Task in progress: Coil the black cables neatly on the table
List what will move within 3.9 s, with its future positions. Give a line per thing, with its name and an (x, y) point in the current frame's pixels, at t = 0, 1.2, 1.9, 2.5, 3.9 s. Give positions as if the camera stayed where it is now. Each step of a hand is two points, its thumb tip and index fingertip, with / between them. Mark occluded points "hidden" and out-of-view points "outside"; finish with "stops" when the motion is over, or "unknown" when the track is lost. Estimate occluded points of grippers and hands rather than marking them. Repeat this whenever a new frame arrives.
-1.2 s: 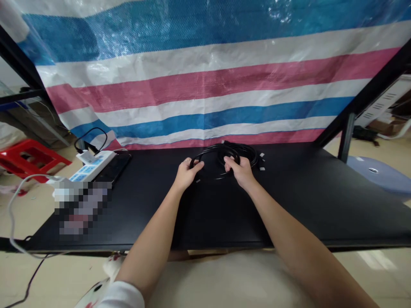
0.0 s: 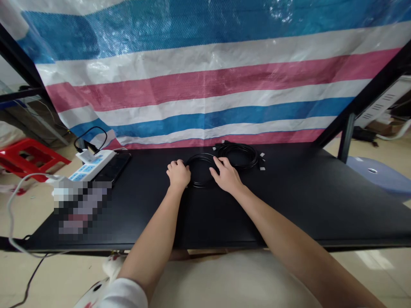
black cable: (201, 169) (193, 156) stops
black cable: (239, 155) (239, 155) (236, 154) (234, 146) (218, 148)
left hand: (186, 166)/(184, 162) (195, 170)/(196, 170) (196, 171)/(184, 159) (210, 164)/(209, 163) (137, 160)/(143, 164)
right hand: (209, 169)/(209, 158) (251, 147)/(252, 153) (251, 155)/(255, 160) (248, 148)/(246, 149) (314, 145)/(300, 157)

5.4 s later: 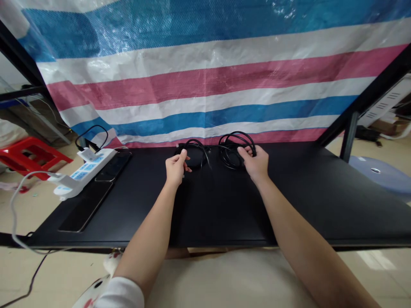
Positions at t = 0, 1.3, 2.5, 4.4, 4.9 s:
black cable: (228, 148) (220, 160) (188, 155) stops
left hand: (187, 146)/(188, 161) (211, 160)/(204, 164) (193, 168)/(197, 165) unknown
right hand: (237, 145)/(243, 151) (228, 159)/(240, 169) (198, 153)/(202, 149) (247, 157)/(244, 156) (246, 157)/(245, 155)

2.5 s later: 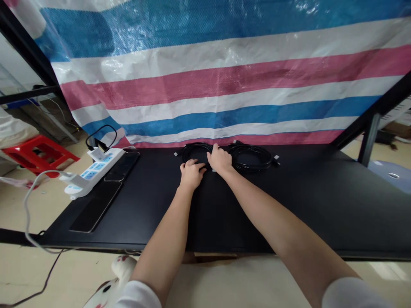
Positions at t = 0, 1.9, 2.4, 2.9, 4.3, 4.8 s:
black cable: (250, 157) (250, 157) (250, 157) (250, 157) (246, 148) (229, 147)
right hand: (208, 154)/(212, 150) (259, 159)/(257, 158) (258, 159)/(258, 157) (258, 159)/(258, 156) (260, 149)/(257, 148) (269, 156)/(267, 152)

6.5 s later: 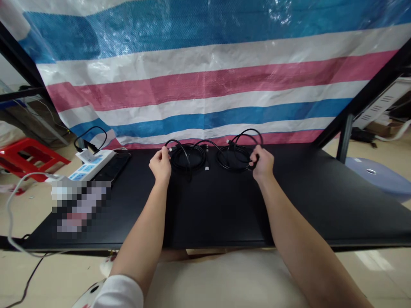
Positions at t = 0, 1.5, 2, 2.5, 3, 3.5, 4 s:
black cable: (218, 151) (225, 152) (215, 159) (207, 165) (188, 158) (183, 157) (190, 158)
left hand: (163, 145)/(167, 154) (211, 159)/(205, 155) (209, 161)/(204, 164) (201, 152)/(192, 160) (183, 158)/(173, 149) (195, 170)/(197, 165) (189, 168)/(197, 163)
right hand: (253, 143)/(252, 154) (242, 146)/(249, 163) (220, 157)/(227, 162) (214, 163)/(222, 168) (202, 154)/(203, 158) (199, 151)/(200, 146) (235, 153)/(232, 152)

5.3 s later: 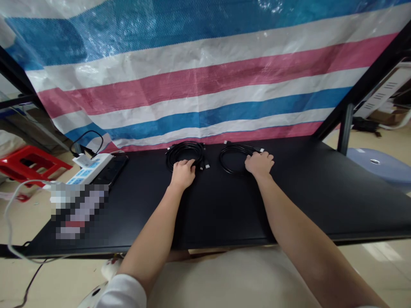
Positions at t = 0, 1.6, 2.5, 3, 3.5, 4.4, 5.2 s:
black cable: (236, 158) (216, 150) (209, 142) (217, 143) (222, 150) (224, 152) (207, 163)
left hand: (192, 167)/(196, 161) (170, 143)/(172, 152) (140, 154)/(142, 156) (165, 145)/(166, 152) (185, 149)/(187, 158) (206, 161)/(201, 157) (203, 158)/(191, 170)
right hand: (245, 156)/(247, 157) (266, 143)/(262, 144) (269, 143)/(273, 150) (243, 145)/(262, 145) (231, 150)/(245, 151) (234, 150)/(246, 154) (215, 159)/(223, 166)

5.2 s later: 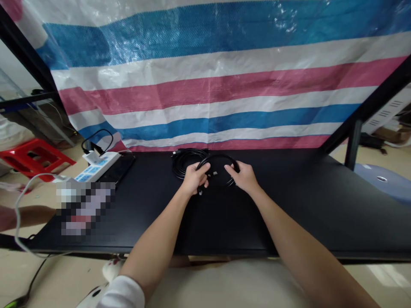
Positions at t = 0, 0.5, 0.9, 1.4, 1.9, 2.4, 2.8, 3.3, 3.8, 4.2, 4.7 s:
black cable: hidden hidden hidden (196, 168) (238, 162) hidden hidden hidden hidden hidden hidden
black cable: hidden hidden hidden (196, 166) (238, 161) hidden hidden hidden hidden hidden hidden
black cable: (188, 163) (191, 164) (193, 165) (195, 166) (238, 160) hidden hidden hidden hidden hidden hidden
black cable: (217, 169) (191, 156) (189, 159) (196, 164) (238, 159) (240, 161) (240, 161) (240, 161) (240, 161) (239, 160) (234, 152)
left hand: (213, 163)/(200, 174) (182, 153)/(171, 152) (178, 165)/(177, 157) (177, 161)/(176, 159) (179, 164)/(178, 162) (181, 165)/(180, 162) (177, 163)/(178, 161) (180, 165)/(181, 163) (179, 162)/(184, 167) (180, 162)/(184, 168) (193, 162)/(186, 153)
right hand: (223, 165)/(231, 173) (205, 154)/(207, 158) (201, 157)/(202, 153) (198, 185)/(202, 175) (235, 176)/(241, 173) (253, 153)/(252, 152) (267, 149)/(265, 155) (253, 156)/(255, 160) (252, 159)/(254, 159) (250, 159)/(252, 163) (250, 153)/(250, 155)

